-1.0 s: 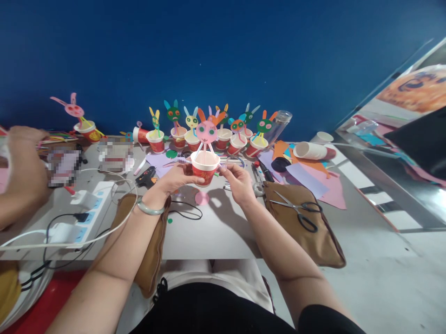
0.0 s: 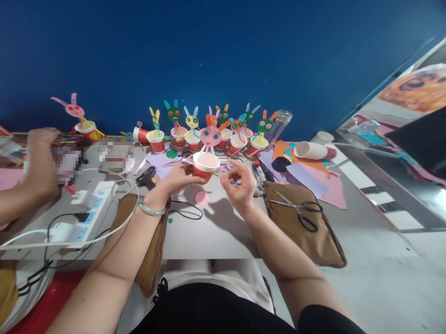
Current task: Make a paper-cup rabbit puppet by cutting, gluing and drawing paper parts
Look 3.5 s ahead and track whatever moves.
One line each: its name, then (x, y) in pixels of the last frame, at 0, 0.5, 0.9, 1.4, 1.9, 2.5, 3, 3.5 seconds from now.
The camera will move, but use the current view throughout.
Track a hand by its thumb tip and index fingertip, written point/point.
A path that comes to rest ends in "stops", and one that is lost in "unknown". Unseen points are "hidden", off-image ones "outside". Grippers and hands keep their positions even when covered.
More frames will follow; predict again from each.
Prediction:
pink rabbit cup puppet with orange ears: (206, 162) (210, 165) (212, 166) (211, 165) (219, 160) (209, 166) (212, 164) (219, 160)
lavender paper sheet: (164, 165) (164, 165) (164, 165) (164, 165) (166, 164) (180, 168) (175, 166) (183, 171)
left hand: (209, 181)/(205, 172) (210, 184)/(208, 168) (202, 167)/(197, 161) (200, 164)/(195, 164) (187, 180)/(187, 176) (186, 186)/(183, 183) (179, 183)/(182, 174) (191, 187)/(186, 190)
right hand: (219, 173)/(225, 161) (215, 175)/(213, 178) (216, 174)/(215, 178) (215, 174)/(216, 177) (221, 170)/(222, 172) (211, 176)/(212, 177) (212, 176)/(214, 176) (218, 171)/(220, 172)

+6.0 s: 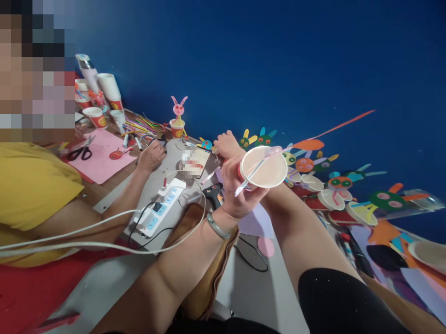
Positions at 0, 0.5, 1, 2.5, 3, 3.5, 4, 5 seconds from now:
pink rabbit cup puppet with orange ears: (263, 167) (267, 168) (268, 168) (270, 169) (254, 158) (257, 154) (223, 144) (247, 123)
teal rabbit cup puppet with orange ears: (208, 147) (218, 145) (221, 143) (219, 143) (224, 143) stops
left hand: (268, 181)/(251, 153) (270, 179)/(254, 158) (272, 182)/(254, 160) (274, 182)/(256, 159) (263, 173)/(245, 156) (258, 176)/(245, 159) (259, 200)/(253, 189) (234, 185)/(228, 176)
right hand: (209, 147)/(214, 150) (216, 147)/(220, 147) (209, 151)/(210, 143) (214, 143)/(219, 148) (264, 157)/(260, 154) (267, 166)/(261, 163) (227, 149)/(228, 150) (250, 126)/(249, 132)

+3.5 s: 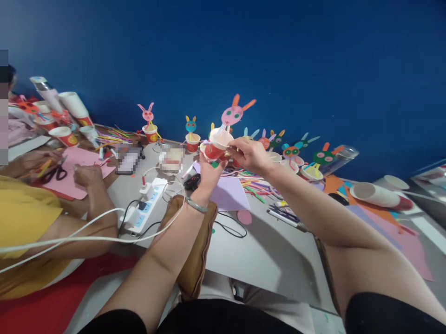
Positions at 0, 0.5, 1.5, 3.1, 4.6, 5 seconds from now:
pink rabbit cup puppet with orange ears: (220, 141) (193, 139) (205, 116) (226, 133) (197, 149) (197, 149)
left hand: (226, 159)/(213, 147) (231, 180)/(227, 173) (210, 173)/(205, 166) (200, 171)/(201, 167) (203, 175)/(202, 174) (202, 171)/(202, 169)
right hand: (227, 148)/(224, 147) (197, 142)/(199, 143) (207, 119)/(209, 124) (232, 139)/(229, 140) (199, 152)/(200, 148) (212, 151)/(211, 145)

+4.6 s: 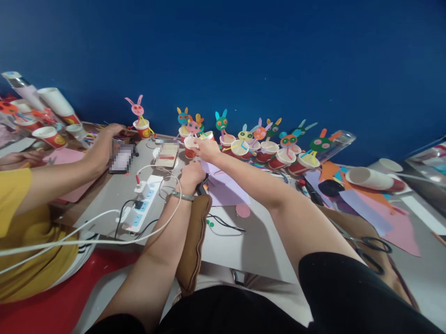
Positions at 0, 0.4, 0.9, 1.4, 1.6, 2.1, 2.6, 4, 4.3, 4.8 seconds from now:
left hand: (199, 169)/(199, 168) (198, 166)/(198, 164) (200, 166)/(197, 160) (201, 167)/(198, 159) (201, 167)/(197, 159) (206, 166)/(205, 159) (234, 184)/(233, 180) (237, 193)/(236, 188) stops
right hand: (194, 146)/(195, 142) (207, 144)/(206, 138) (211, 141)/(210, 142) (209, 141)/(209, 140) (211, 149)/(210, 147) (251, 205)/(249, 201) (247, 210)/(243, 211) (250, 211)/(246, 210) stops

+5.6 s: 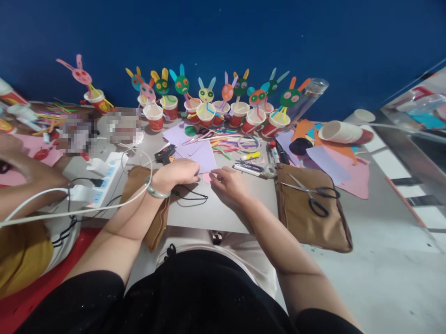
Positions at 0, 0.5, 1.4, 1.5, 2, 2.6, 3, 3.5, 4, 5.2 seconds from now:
lavender paper sheet: (199, 156) (199, 156) (200, 154) (200, 154) (201, 133) (216, 137) (208, 152) stops
pink paper circle: (207, 177) (207, 177) (214, 181) (214, 182) (215, 183) (217, 177) (220, 181) (218, 186) stops
left hand: (197, 176)/(193, 176) (201, 178)/(200, 180) (205, 167)/(205, 168) (203, 165)/(203, 165) (194, 141)/(197, 138) (204, 137)/(208, 135) (209, 164)/(218, 160) (193, 129)/(200, 129) (194, 126)/(200, 129) (195, 125)/(201, 127)
right hand: (212, 177)/(211, 175) (212, 181)/(211, 179) (216, 185)/(217, 186) (217, 186)/(218, 185) (213, 185)/(219, 185) (220, 183)/(213, 168) (226, 187)/(221, 175) (192, 168)/(188, 163) (183, 167)/(183, 164) (184, 167)/(181, 164)

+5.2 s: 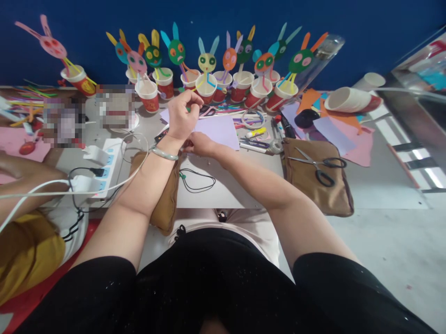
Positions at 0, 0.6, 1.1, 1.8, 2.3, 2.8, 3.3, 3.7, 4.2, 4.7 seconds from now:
small orange paper cutout: hidden (192, 141) (226, 144) (219, 132) (221, 132) (214, 111) (215, 112) (216, 113) (197, 91) (199, 91)
left hand: (197, 100)/(204, 103) (196, 104)/(202, 106) (221, 133)/(219, 133) (222, 135)/(214, 136) (222, 136)/(216, 137) (211, 115)/(208, 117) (213, 119)/(212, 120) (214, 119)/(212, 121) (200, 88)/(197, 99) (201, 89)/(198, 100)
right hand: (188, 150)/(183, 147) (195, 145)/(192, 145) (221, 145)/(227, 134) (216, 139)/(222, 128) (219, 133)/(226, 129) (190, 151)/(188, 150) (183, 144)/(177, 135) (184, 142)/(175, 132) (188, 148)/(185, 147) (183, 150)/(183, 149)

